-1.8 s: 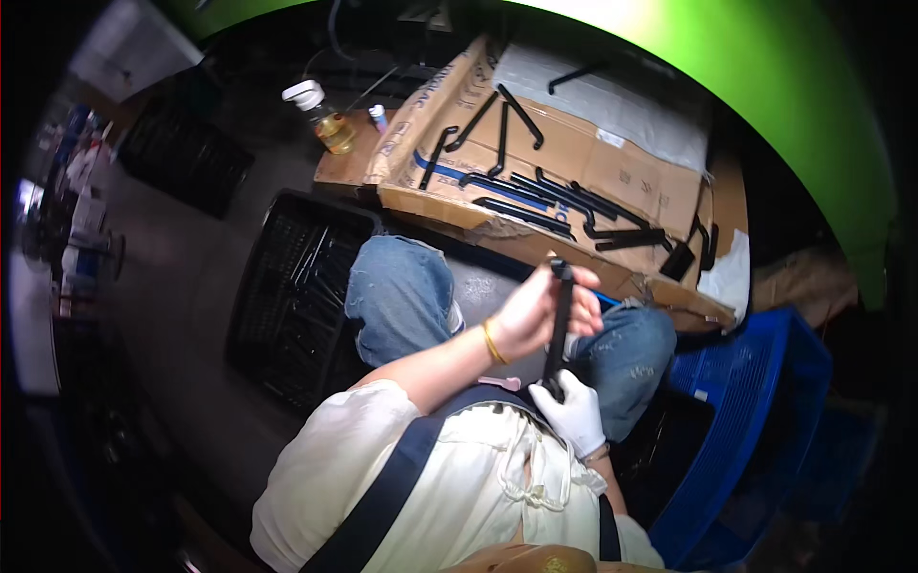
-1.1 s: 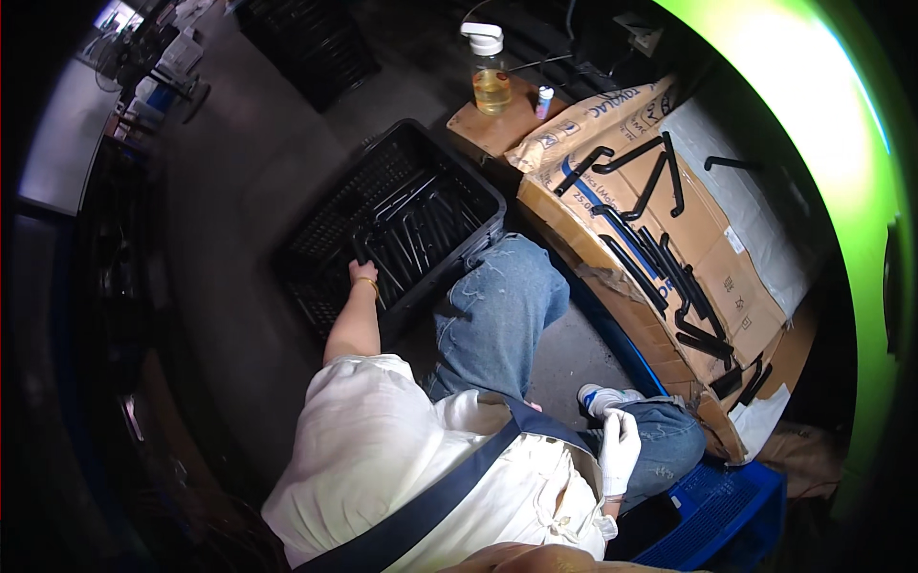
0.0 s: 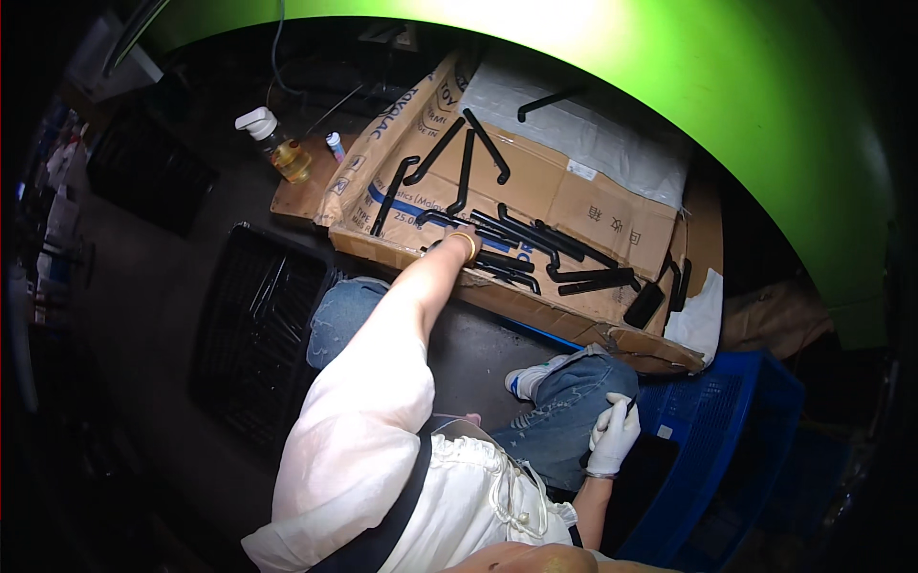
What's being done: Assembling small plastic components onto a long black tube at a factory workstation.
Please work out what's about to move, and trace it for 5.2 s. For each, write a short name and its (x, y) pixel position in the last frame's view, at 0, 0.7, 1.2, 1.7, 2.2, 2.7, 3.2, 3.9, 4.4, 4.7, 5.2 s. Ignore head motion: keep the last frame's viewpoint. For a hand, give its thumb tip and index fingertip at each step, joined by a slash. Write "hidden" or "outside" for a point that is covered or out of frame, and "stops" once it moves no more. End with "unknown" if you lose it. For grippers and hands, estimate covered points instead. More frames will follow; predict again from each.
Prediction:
black bent tube: (491, 259) (527, 353) (496, 324) (507, 311) (525, 329) (527, 328) (528, 329) (549, 356) (520, 333) (521, 346) (538, 360)
small thin hand tool: (630, 405) (607, 358) (576, 372) (540, 386) (502, 400) hidden hidden hidden (539, 381) (501, 408) (486, 412)
left hand: (469, 265)/(477, 242) (493, 361)/(498, 335) (515, 363)/(519, 332) (485, 359)/(497, 342) (490, 396)/(502, 355) (493, 395)/(497, 350) (494, 395)/(500, 354) (504, 396)/(507, 368) (471, 365)/(496, 363) (472, 365)/(501, 362) (479, 375)/(508, 377)
right hand: (623, 399)/(608, 397) (581, 350)/(582, 341) (553, 370)/(544, 374) (514, 402)/(505, 403) (501, 406)/(503, 409) (497, 408)/(498, 410) (500, 412)/(500, 411) (506, 382)/(515, 371) (523, 388)/(527, 386) (508, 420)/(507, 408) (496, 423)/(498, 423)

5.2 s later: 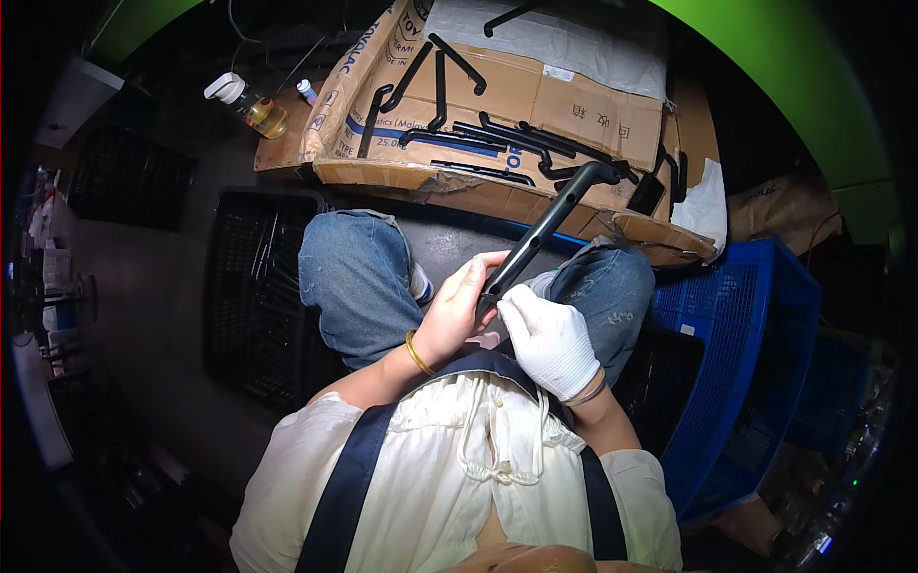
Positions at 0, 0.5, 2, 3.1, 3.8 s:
black bent tube: (539, 233) (554, 245) (549, 242) (545, 236) (435, 328)
small thin hand tool: (495, 298) (492, 307) (492, 301) (595, 237) (525, 249)
left hand: (480, 257)/(512, 261) (485, 261)/(518, 273) (484, 253)/(519, 269) (507, 287)/(523, 279) (483, 275)/(497, 261)
right hand: (507, 308)/(509, 310) (508, 311)/(511, 311) (507, 308)/(507, 307) (566, 227)/(581, 219) (524, 265)/(510, 255)

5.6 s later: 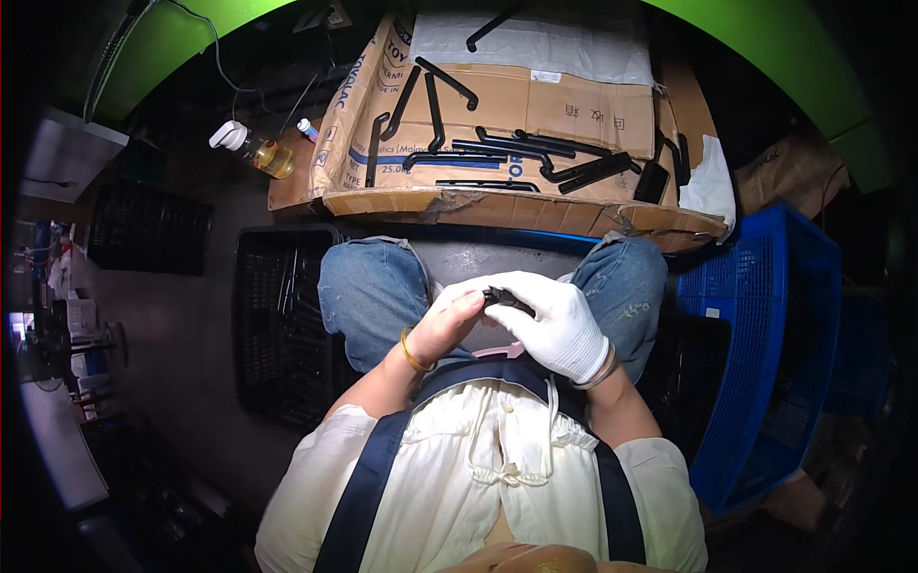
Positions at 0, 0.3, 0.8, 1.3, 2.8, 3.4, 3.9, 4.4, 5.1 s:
black bent tube: (499, 298) (475, 274) (474, 271) (476, 271) (506, 311) (491, 315) (510, 285) (513, 291) (501, 296)
small thin hand tool: hidden (491, 306) (486, 309) (519, 284) (546, 248) (551, 245) (540, 282) (526, 294) hidden
left hand: (482, 294)/(502, 303) (474, 308)/(477, 305) (482, 312)/(478, 303) (466, 308)/(472, 306) (484, 222)/(527, 260) (504, 223)/(536, 256) (518, 284)/(532, 279) (518, 297)/(526, 286) (509, 295)/(513, 293)
right hand: (498, 304)/(495, 281) (498, 315)/(497, 309) (495, 319)/(496, 317) (515, 294)/(516, 289) (517, 250)/(506, 238) (523, 254)/(529, 228) (545, 293)/(543, 280) (535, 301)/(533, 291) (586, 266)/(591, 271)

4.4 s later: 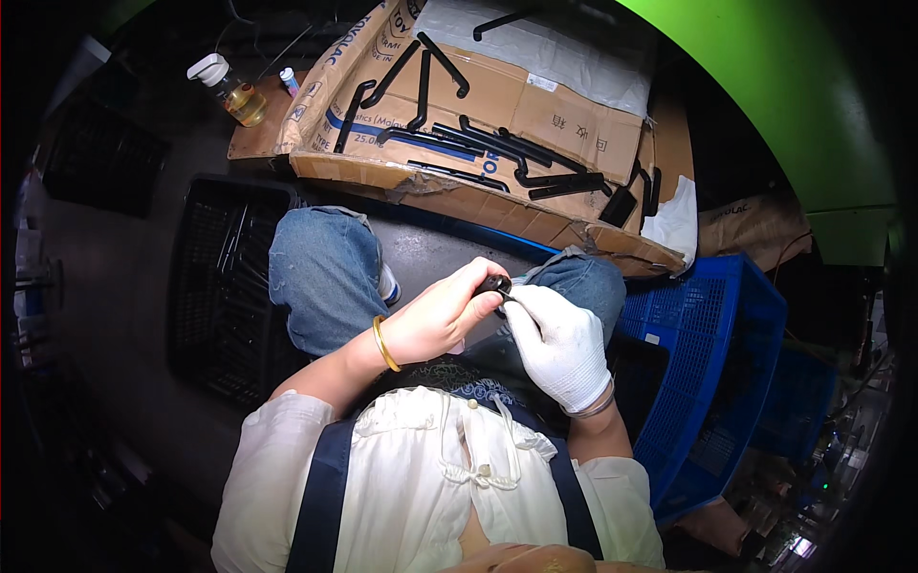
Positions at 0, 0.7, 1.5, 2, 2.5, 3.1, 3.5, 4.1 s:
black bent tube: (488, 289) (476, 293) (454, 320) (461, 318) (416, 267) (450, 259) (669, 352) hidden
small thin hand tool: (506, 297) hidden hidden (563, 282) hidden hidden hidden hidden
left hand: (493, 296)/(500, 286) (484, 293)/(488, 292) (501, 298)/(502, 286) (522, 294)/(517, 280) (433, 192)/(439, 203) (468, 225)/(486, 219) (433, 247)/(448, 251) (453, 184)/(452, 178)
right hand: (514, 305)/(513, 294) (564, 278)/(566, 283) (509, 278)/(510, 268) (542, 278)/(533, 273) (479, 294)/(468, 287) (434, 323)/(435, 316) (652, 349)/(638, 354) (588, 380)/(589, 378)

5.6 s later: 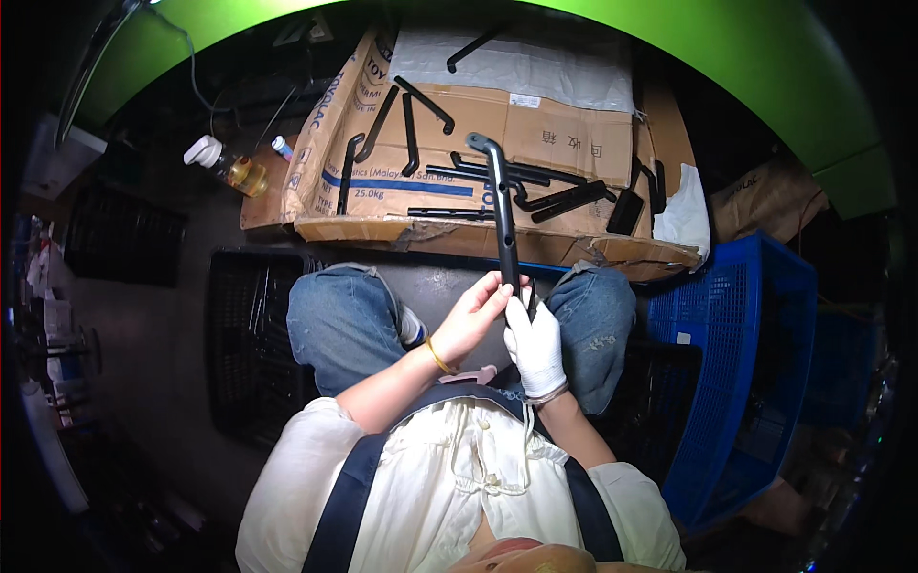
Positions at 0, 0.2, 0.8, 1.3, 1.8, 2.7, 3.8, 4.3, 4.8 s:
black bent tube: (505, 222) (449, 224) (519, 266) (531, 270) (539, 276) (513, 266) (513, 262) (510, 270) (515, 274)
small thin hand tool: (531, 304) (525, 315) (490, 331) (478, 334) stops
left hand: (504, 284)/(514, 270) (469, 270)/(483, 269) (464, 301)/(495, 286) (456, 298)/(498, 294) (462, 303)/(501, 297) (450, 300)/(483, 290) (452, 303)/(484, 290) (447, 300)/(485, 292) (453, 303)/(488, 297)
right hand: (510, 301)/(503, 297) (516, 319)/(510, 309) (505, 338)/(504, 335) (491, 339)/(493, 338) (493, 343)/(500, 345) (478, 347)/(485, 347) stops

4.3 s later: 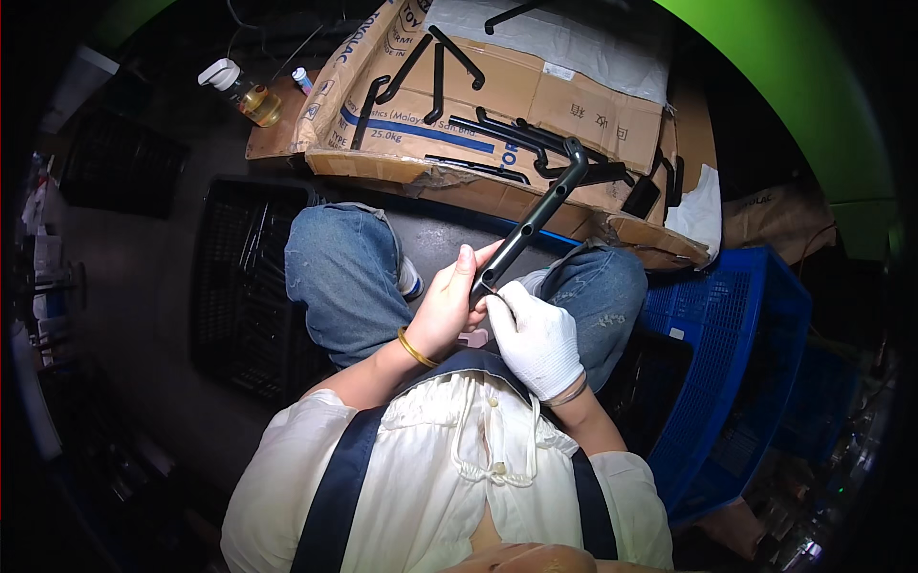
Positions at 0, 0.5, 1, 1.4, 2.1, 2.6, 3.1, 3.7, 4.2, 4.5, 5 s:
black bent tube: (529, 229) (535, 235) (522, 209) (549, 220) (522, 208) (544, 211) (527, 208) (534, 212) (536, 216) (537, 217) (529, 212)
small thin hand tool: (492, 291) (492, 292) (538, 271) (553, 246) (535, 254) (547, 266) (528, 273) (504, 281) stops
left hand: (468, 246)/(504, 246) (474, 250)/(505, 252) (502, 286)/(506, 242) (506, 310)/(514, 259) (480, 279)/(512, 248) (504, 300)/(504, 249) (499, 286)/(504, 254) (495, 283)/(500, 246) stops
right hand: (492, 301)/(500, 304) (493, 303)/(498, 309) (515, 268)/(521, 263) (527, 248)/(517, 245) (534, 268)/(531, 268) (517, 262)/(528, 259) (530, 275)/(524, 274) (510, 291)/(512, 292) (512, 292)/(514, 291) (514, 293)/(515, 292) (505, 289)/(507, 290)

